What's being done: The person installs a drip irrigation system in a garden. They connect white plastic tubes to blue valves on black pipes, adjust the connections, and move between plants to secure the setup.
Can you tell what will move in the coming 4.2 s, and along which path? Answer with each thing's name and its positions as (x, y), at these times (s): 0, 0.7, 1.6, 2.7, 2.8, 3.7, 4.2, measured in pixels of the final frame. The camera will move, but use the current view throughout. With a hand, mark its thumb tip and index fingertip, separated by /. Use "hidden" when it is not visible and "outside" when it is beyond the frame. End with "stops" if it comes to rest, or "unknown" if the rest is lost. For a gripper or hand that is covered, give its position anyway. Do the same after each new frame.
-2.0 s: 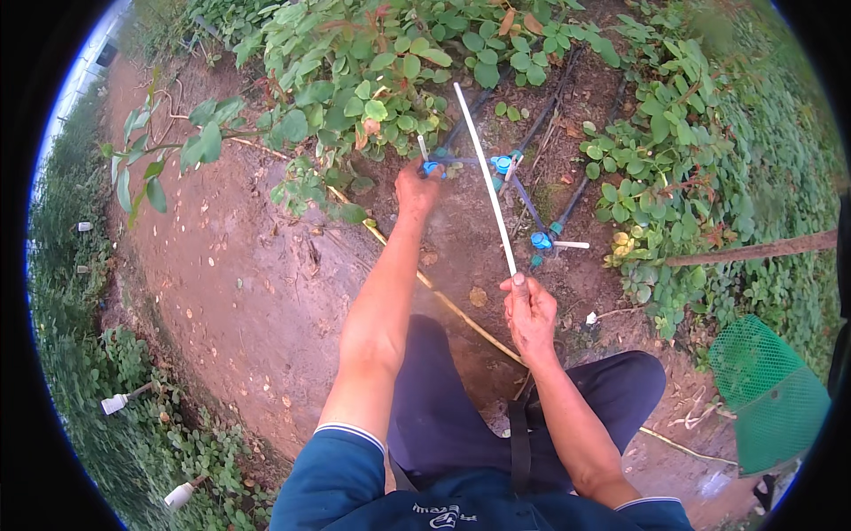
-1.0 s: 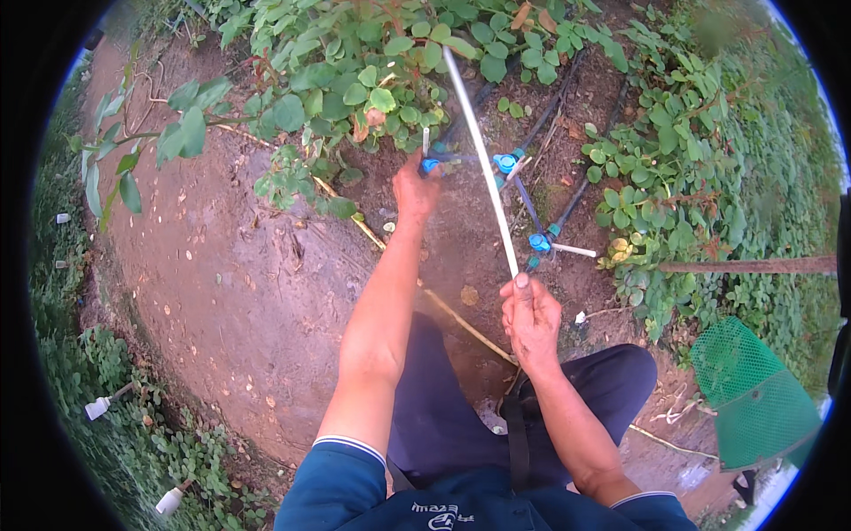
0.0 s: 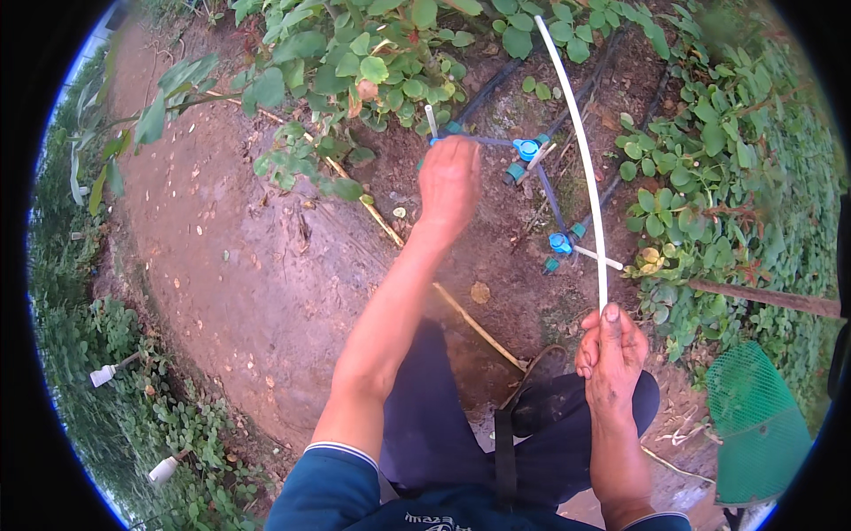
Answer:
long white plastic tube: (589, 166) (589, 162) (606, 158) (665, 183) (666, 181) (588, 192) (588, 187)
left hand: (470, 152)/(466, 144) (459, 130)/(457, 125) (468, 119)/(479, 89) (489, 98)/(484, 88) (486, 97)/(480, 87) stops
right hand: (610, 309)/(586, 328) (618, 304)/(592, 321) (630, 308)/(603, 325) (677, 316)/(646, 332) (677, 312)/(648, 329) (632, 341)/(612, 367) (627, 344)/(608, 366)

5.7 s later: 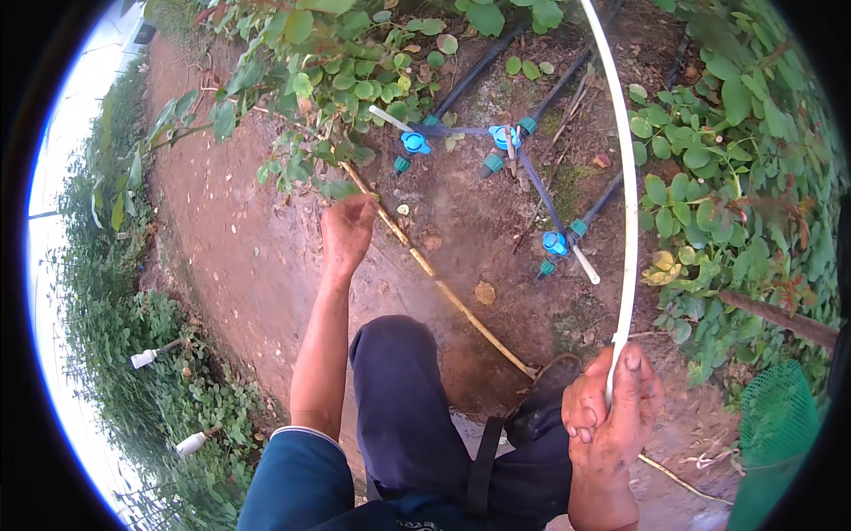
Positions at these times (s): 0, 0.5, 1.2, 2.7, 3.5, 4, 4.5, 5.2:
long white plastic tube: (630, 186) (625, 166) (614, 155) (642, 372) (624, 381) (618, 416) outside (208, 310)
left hand: (375, 204)/(376, 197) (409, 167)/(398, 150) (399, 166)/(397, 152) (413, 429)/(417, 417) (433, 432)/(439, 425) (354, 452)/(359, 447) (264, 442)/(262, 436) (121, 322)/(126, 323)
right hand: (641, 354)/(595, 371) (633, 354)/(590, 369) (624, 353)/(580, 367) (631, 502)/(611, 494) (620, 483)/(608, 481) (622, 506)/(612, 518) outside (208, 375)/(207, 384)

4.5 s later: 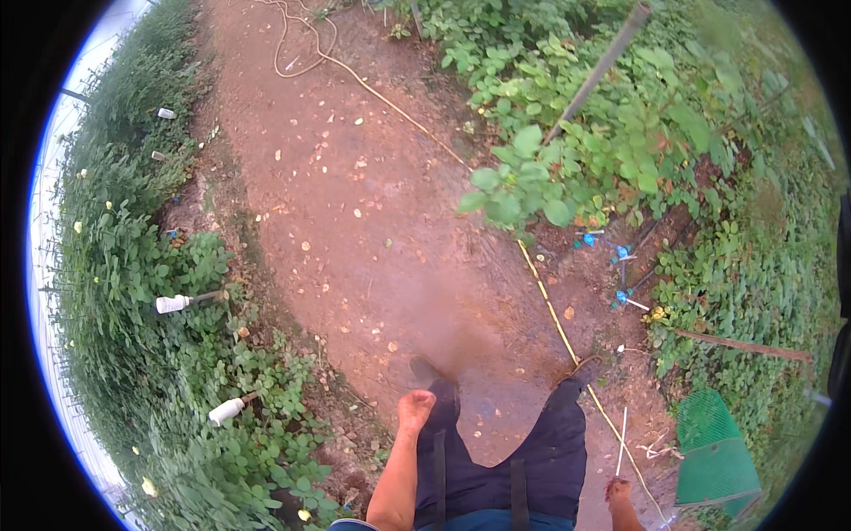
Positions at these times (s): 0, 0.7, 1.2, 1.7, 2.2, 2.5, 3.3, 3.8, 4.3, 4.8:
long white plastic tube: (622, 441) (453, 291) (356, 84) (367, 70) (361, 13) (328, 8) outside outside outside outside
left hand: (431, 398)/(428, 394) (232, 267)/(233, 269) (233, 243)/(234, 244) (234, 73)/(237, 75) (232, 92)/(235, 91) (222, 54)/(225, 53) outside outside outside outside
right hand: (614, 476)/(608, 483) (461, 337)/(457, 345) (348, 119)/(345, 125) (350, 90)/(344, 96) (353, 22)/(348, 28) (319, 11)/(315, 16) outside outside outside outside

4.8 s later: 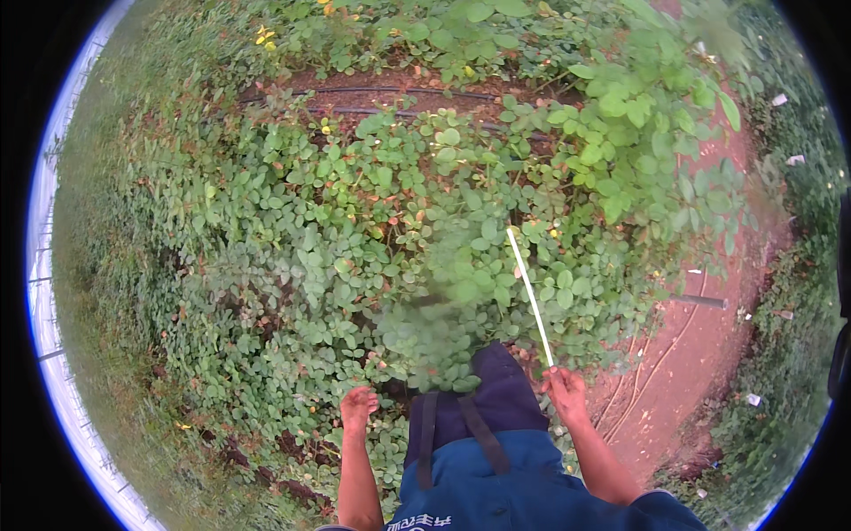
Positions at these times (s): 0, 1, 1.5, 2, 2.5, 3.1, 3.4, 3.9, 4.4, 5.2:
long white plastic tube: (533, 299) (507, 231) (494, 212) (517, 206) (510, 137) (484, 115) (509, 99) (561, 91) (552, 124) (585, 117)
left hand: (367, 393)/(366, 388) (336, 127)/(338, 123) (382, 122)/(383, 125) (381, 147)/(385, 148) (379, 117)/(386, 114) (376, 118)/(382, 114) (374, 119)/(382, 115) (374, 120)/(380, 116) (371, 124)/(377, 118) (372, 128)/(376, 122)
right hand: (552, 369)/(544, 376) (509, 306)/(500, 313) (456, 287)/(449, 296) (473, 260)/(465, 266) (496, 188)/(492, 193) (487, 142)/(474, 146) (497, 132)/(485, 138) (545, 138)/(538, 142) (561, 158)/(557, 169) (543, 171)/(537, 175)

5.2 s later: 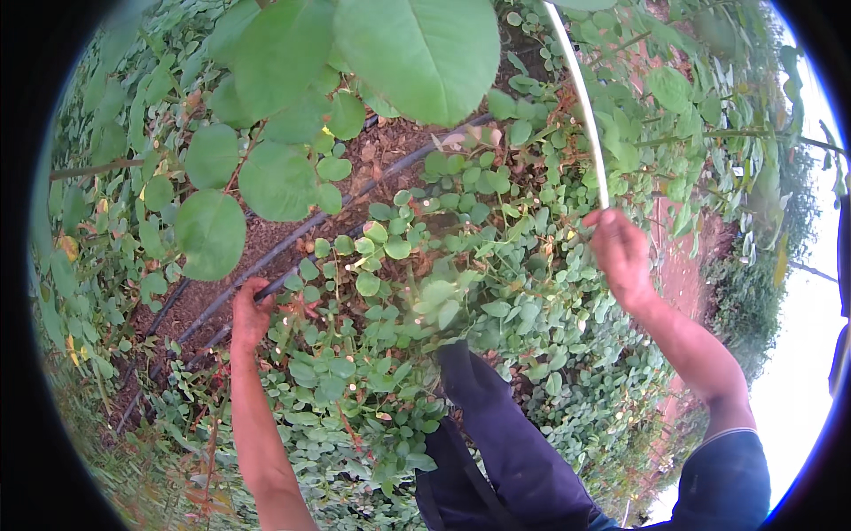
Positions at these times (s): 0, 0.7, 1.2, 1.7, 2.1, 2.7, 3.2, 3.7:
long white plastic tube: (585, 104) (544, 146) (548, 90) (519, 122) (516, 111) (552, 80) (621, 88) (516, 152)
black drip irrigation hose: (270, 288) (274, 296) (279, 302) (303, 285) stops
left hand: (268, 298)/(265, 288) (281, 305)/(277, 292) (286, 294)/(289, 293) (286, 202)/(285, 193) (286, 202)/(283, 190) (289, 211)/(285, 198) (287, 212)/(281, 194) (288, 204)/(283, 196)
right hand: (586, 237)/(574, 241) (582, 229)/(570, 241) (542, 158)/(521, 163) (534, 169)/(520, 180) (551, 189)/(536, 197) (570, 199)/(558, 211) (559, 210)/(549, 227) (558, 209)/(549, 229)

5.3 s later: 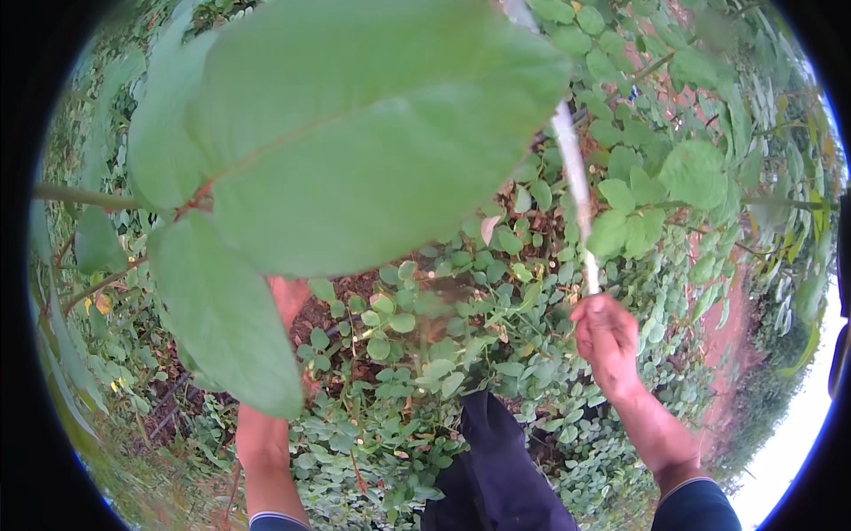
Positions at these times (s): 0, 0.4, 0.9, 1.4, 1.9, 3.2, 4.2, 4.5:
long white plastic tube: (569, 149) (527, 257) (545, 320) (573, 490) (651, 427) (773, 175) (719, 114) (709, 93)
left hand: (306, 268)/(299, 250) (308, 262)/(302, 249) (296, 266)/(290, 262) (290, 434)/(287, 425) (482, 488)/(479, 489) (766, 185)/(760, 182) (580, 61)/(578, 66) (582, 63)/(578, 66)
right hand: (578, 296)/(564, 308) (580, 338)/(568, 355) (586, 415)/(567, 427) outside (645, 492)/(644, 492) (787, 222)/(786, 231) (754, 145)/(757, 152) (747, 123)/(750, 131)

